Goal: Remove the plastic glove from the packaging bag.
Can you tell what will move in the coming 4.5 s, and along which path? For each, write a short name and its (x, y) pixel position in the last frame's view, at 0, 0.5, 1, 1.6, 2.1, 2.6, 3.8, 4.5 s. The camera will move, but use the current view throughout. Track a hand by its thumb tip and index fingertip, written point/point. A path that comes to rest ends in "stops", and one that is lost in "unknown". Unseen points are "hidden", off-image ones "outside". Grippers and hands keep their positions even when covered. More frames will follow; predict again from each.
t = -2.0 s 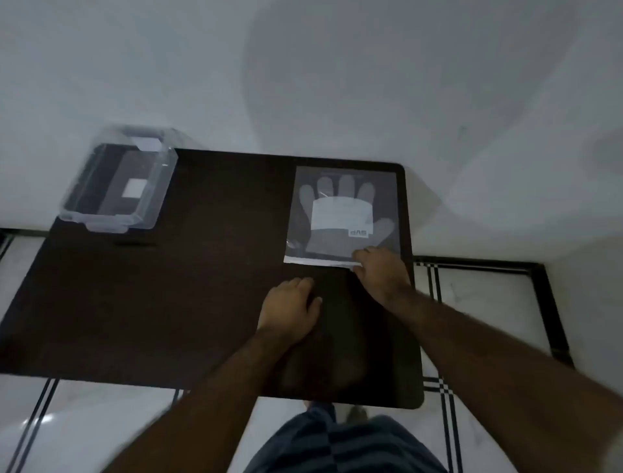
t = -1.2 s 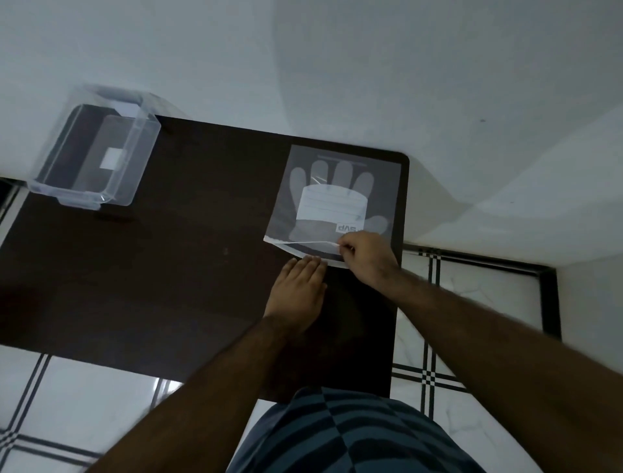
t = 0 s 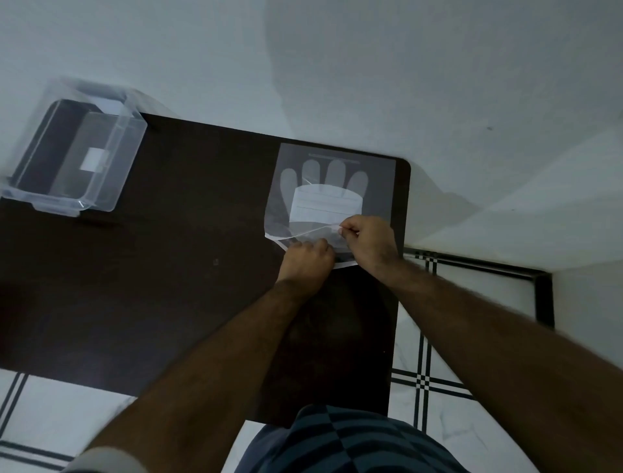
clear plastic glove: (323, 210) (318, 223) (307, 265) (294, 324) (287, 344) (290, 341) (280, 344) (278, 352)
left hand: (328, 256)/(324, 251) (315, 268)/(315, 262) (304, 319)/(303, 312) (278, 376)/(277, 376) (272, 418)/(271, 387) (267, 413)/(258, 353) (187, 412)/(194, 380) (189, 404)/(197, 397)
right hand: (342, 227)/(341, 226) (332, 227)/(337, 210) (322, 233)/(326, 206) (308, 255)/(316, 233) (285, 329)/(287, 291) (278, 334)/(282, 283) (224, 420)/(230, 396) (223, 414)/(228, 402)

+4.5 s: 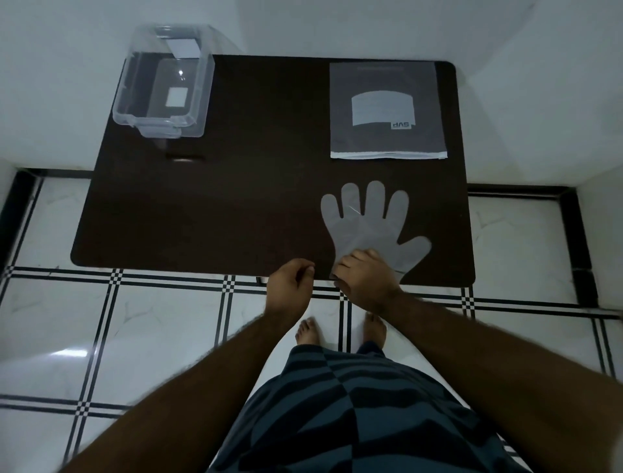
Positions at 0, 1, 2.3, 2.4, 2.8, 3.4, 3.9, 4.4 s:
clear plastic glove: (368, 232) (368, 230) (368, 232) (365, 234) (368, 234) (383, 216) (403, 205) (414, 185)
clear plastic glove: hidden hidden hidden (346, 252) (356, 257) (355, 243) (364, 253) (368, 250)
left hand: (308, 270)/(313, 266) (347, 253)/(344, 254) (338, 259)/(328, 251) (334, 262)/(325, 250) (347, 257)/(356, 244) (365, 260)/(369, 241) (369, 283)/(379, 241) (370, 264)/(377, 231)
right hand: (336, 279)/(337, 271) (354, 258)/(359, 248) (372, 243)/(373, 238) (378, 241)/(380, 235) (385, 235)/(389, 229) (411, 218)/(413, 211) (435, 189)/(436, 184) (441, 155)/(442, 149)

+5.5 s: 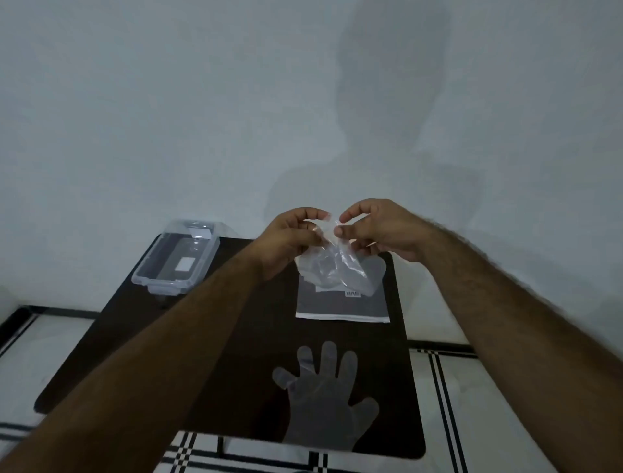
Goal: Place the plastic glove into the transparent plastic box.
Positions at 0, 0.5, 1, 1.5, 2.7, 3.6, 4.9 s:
clear plastic glove: (336, 263) (282, 242) (204, 232) (164, 177) (182, 246) (182, 253) (184, 254)
left hand: (322, 244)/(330, 222) (261, 224)/(267, 218) (177, 194)/(176, 199) (131, 147)/(133, 148) (164, 258)/(168, 259) (155, 280)/(166, 281) (159, 277)/(158, 284)
right hand: (334, 234)/(340, 223) (313, 232)/(306, 229) (212, 203)/(211, 204) (166, 149)/(167, 151) (188, 271)/(191, 271) (174, 275)/(188, 278) (192, 285)/(197, 285)

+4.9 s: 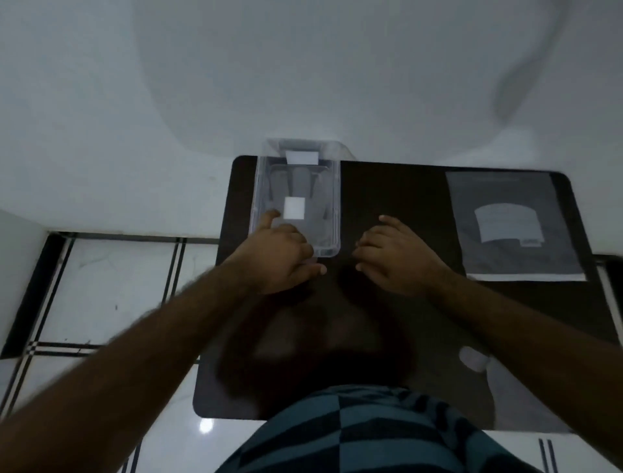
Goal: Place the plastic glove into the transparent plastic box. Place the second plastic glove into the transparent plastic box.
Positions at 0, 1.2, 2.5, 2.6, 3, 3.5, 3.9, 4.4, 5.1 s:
clear plastic glove: (521, 395) (521, 388) (379, 223) (352, 209) (294, 151) (288, 126) (297, 159) (295, 201) (293, 201)
left hand: (322, 267)/(301, 263) (492, 434)/(502, 419) (338, 185)/(343, 194) (314, 166)/(320, 175) (275, 111)/(277, 120) (258, 124)/(264, 125) (266, 188)/(264, 190) (268, 225)/(267, 224) (284, 241)/(261, 241)
right hand: (360, 267)/(355, 259) (562, 447)/(543, 413) (414, 190)/(405, 191) (386, 171)/(380, 172) (331, 125)/(327, 124) (323, 141)/(316, 139) (313, 192)/(311, 195) (314, 226)/(307, 224) (289, 214)/(288, 191)

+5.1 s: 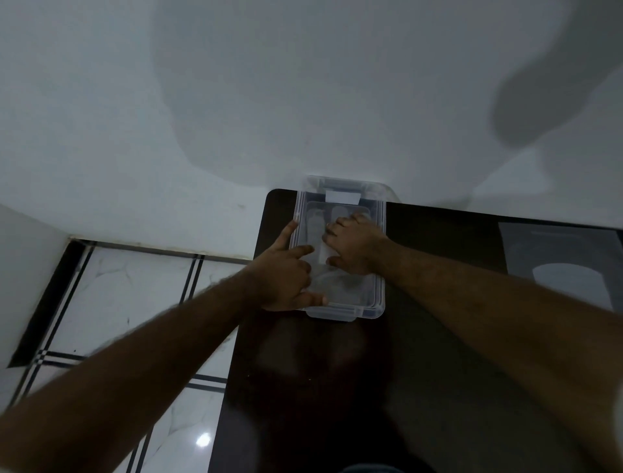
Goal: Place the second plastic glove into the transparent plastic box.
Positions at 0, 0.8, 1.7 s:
left hand: (324, 299)/(294, 289) (338, 314)/(309, 281) (336, 315)/(303, 294)
right hand: (326, 261)/(325, 234) (336, 250)/(339, 234) (351, 299)/(353, 289)

